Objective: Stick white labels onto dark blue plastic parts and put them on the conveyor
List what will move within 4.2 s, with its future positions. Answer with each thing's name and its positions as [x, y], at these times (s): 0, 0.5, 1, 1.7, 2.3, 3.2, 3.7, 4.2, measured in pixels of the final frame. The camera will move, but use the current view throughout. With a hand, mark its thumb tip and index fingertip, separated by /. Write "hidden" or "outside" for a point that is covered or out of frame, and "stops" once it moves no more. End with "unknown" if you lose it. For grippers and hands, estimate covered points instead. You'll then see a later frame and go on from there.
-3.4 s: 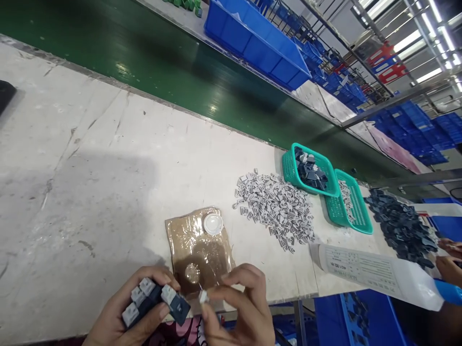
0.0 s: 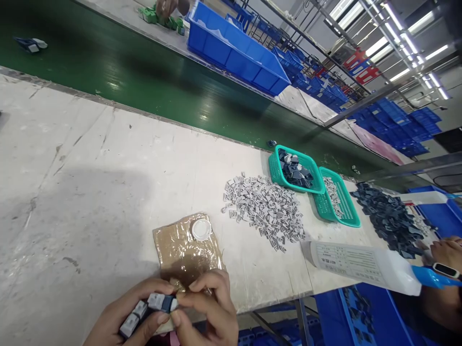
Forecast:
bunch of dark blue and white plastic parts: hidden hidden hidden [219, 117] [201, 119] hidden hidden [170, 169]
dark blue and white plastic part: [272, 143] [272, 143] [272, 143] [246, 123] hidden hidden hidden hidden
small white label: hidden hidden hidden [246, 248] [243, 251] [196, 274] hidden hidden
right hand: [190, 300]/[182, 300] [210, 267]/[213, 246] [255, 233]/[247, 227] [254, 254]/[258, 238] [245, 253]/[244, 245] [204, 278]/[198, 274] [180, 313]/[173, 307] [247, 239]/[241, 225]

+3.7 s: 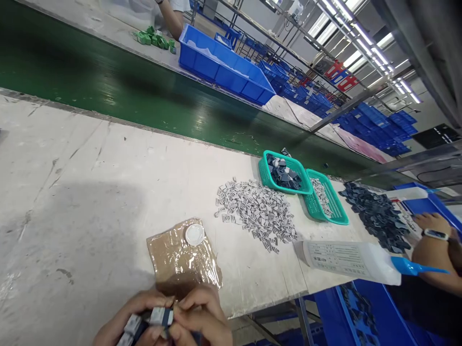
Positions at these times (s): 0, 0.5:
right hand: [174, 320]/[165, 313] [239, 242]/[232, 228]

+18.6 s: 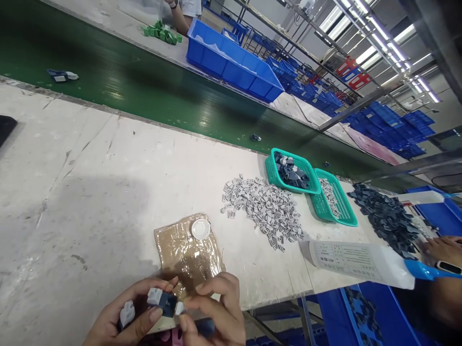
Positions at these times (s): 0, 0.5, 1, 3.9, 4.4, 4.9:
bunch of dark blue and white plastic parts: hidden hidden [179, 101] hidden hidden [178, 185]
small white label: hidden hidden hidden [203, 271] [170, 309] hidden

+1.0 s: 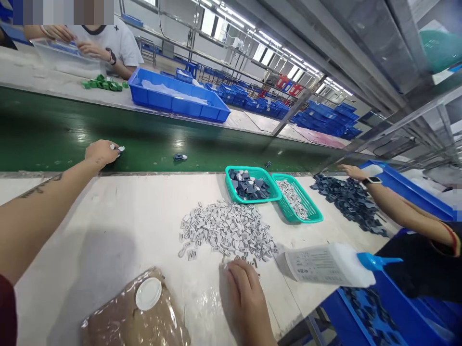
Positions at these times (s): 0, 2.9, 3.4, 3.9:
bunch of dark blue and white plastic parts: [117, 148] hidden hidden [99, 254]
right hand: [230, 274]/[223, 265] outside outside [209, 290]/[205, 271]

